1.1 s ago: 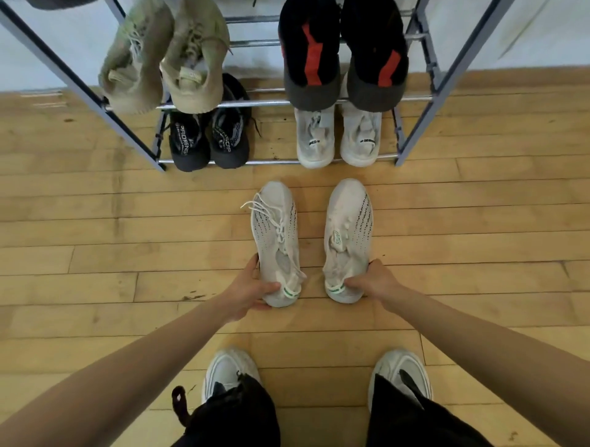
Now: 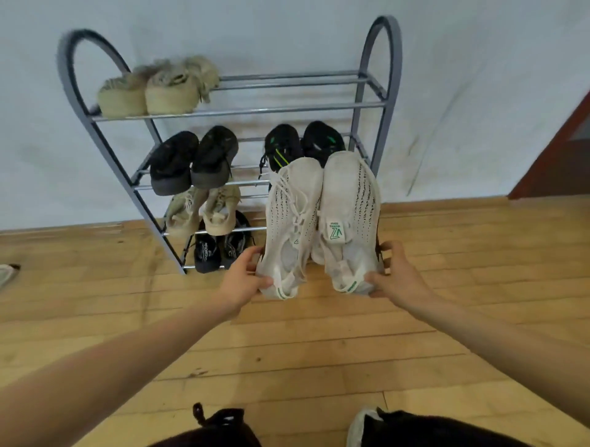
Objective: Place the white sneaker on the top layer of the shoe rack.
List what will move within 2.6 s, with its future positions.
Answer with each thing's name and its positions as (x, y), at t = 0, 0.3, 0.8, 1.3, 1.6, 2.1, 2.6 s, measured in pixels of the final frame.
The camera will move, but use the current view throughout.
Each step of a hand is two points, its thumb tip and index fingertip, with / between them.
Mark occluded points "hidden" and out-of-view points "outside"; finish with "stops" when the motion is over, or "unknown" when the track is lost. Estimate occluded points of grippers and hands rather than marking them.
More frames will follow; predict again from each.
white knit sneaker with green heel stripes: (290, 228) (297, 138) (277, 65) (270, 68) (274, 67) (276, 72) (275, 63)
white knit sneaker with green heel stripes: (349, 223) (375, 127) (338, 64) (323, 74) (325, 74) (326, 73) (325, 63)
left hand: (272, 284)/(266, 249) (277, 209)/(267, 169) (269, 107)/(265, 104) (260, 76)/(258, 80) (267, 82)/(266, 82) (268, 83)/(264, 87) (269, 78)/(270, 82)
right hand: (366, 274)/(375, 245) (386, 195)/(405, 163) (349, 91)/(353, 91) (344, 75)/(346, 78) (346, 80)/(348, 81) (349, 81)/(350, 84) (340, 77)/(341, 88)

